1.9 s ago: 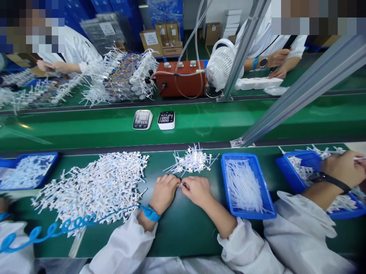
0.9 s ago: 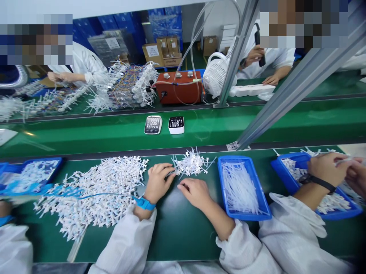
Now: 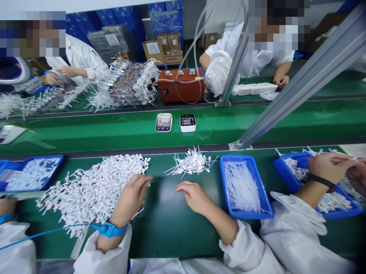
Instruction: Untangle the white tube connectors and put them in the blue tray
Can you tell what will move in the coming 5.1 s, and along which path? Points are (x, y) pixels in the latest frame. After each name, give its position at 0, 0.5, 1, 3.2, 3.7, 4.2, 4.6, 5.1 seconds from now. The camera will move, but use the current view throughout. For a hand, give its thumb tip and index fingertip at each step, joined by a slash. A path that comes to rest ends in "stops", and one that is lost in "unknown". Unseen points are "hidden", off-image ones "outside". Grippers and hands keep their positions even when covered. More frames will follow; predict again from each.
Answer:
white tube connector: (148, 184) (173, 185) (177, 186) hidden (176, 192) (177, 190) (179, 189) (180, 188)
thin translucent tube: hidden hidden hidden hidden hidden (190, 185) (175, 188) (176, 188)
left hand: (149, 182)/(153, 179) (169, 182)/(169, 182) (171, 182)/(172, 180) (244, 198)/(242, 198) (251, 203)/(247, 198) (196, 185)/(196, 190) (173, 187)/(174, 188) (176, 186)/(178, 187)
right hand: (188, 194)/(174, 193) (188, 192)/(177, 197) (179, 189)/(177, 188) unknown

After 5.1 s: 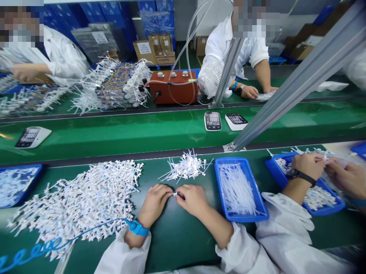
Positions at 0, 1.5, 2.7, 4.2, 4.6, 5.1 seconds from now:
left hand: (171, 193)/(173, 193) (173, 193)/(173, 196) (174, 196)/(175, 198) (165, 185)/(168, 177) (176, 195)/(180, 189) (170, 189)/(173, 189)

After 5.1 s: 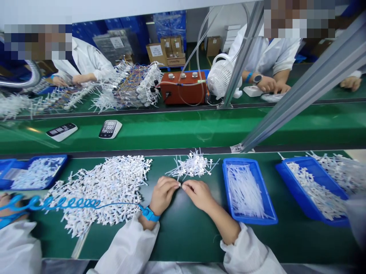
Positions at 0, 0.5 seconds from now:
white tube connector: (181, 184) (167, 170)
left hand: (176, 184)/(179, 185) (164, 172)/(166, 171)

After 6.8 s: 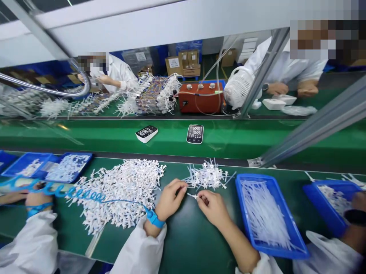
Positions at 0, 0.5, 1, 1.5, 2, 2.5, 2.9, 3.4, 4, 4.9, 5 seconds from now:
thin translucent tube: (189, 186) (190, 198) (191, 195) (192, 196) (191, 196) hidden hidden hidden hidden hidden hidden
left hand: (186, 190)/(188, 189) (193, 200)/(193, 199) (188, 192)/(192, 191) (190, 195)/(195, 193) (190, 194)/(192, 196) (192, 195)/(194, 197) (193, 195)/(194, 197) (193, 195)/(193, 198) (194, 197)/(194, 198) (193, 194)/(193, 196) (193, 194)/(193, 196)

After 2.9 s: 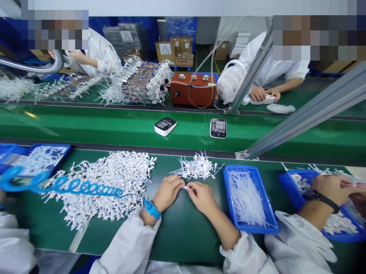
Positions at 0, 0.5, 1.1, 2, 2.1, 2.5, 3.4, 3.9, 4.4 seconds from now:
white tube connector: (185, 187) (185, 187) (186, 186) (185, 186) (186, 186) (185, 186) (186, 185) (186, 173) hidden
left hand: (184, 184)/(185, 187) (184, 185)/(184, 188) (185, 186)/(185, 187) (183, 184)/(183, 186) (183, 184)/(183, 185) (184, 184)/(184, 186) (185, 186)/(184, 187) (184, 174)/(186, 175) (150, 200)/(151, 196)

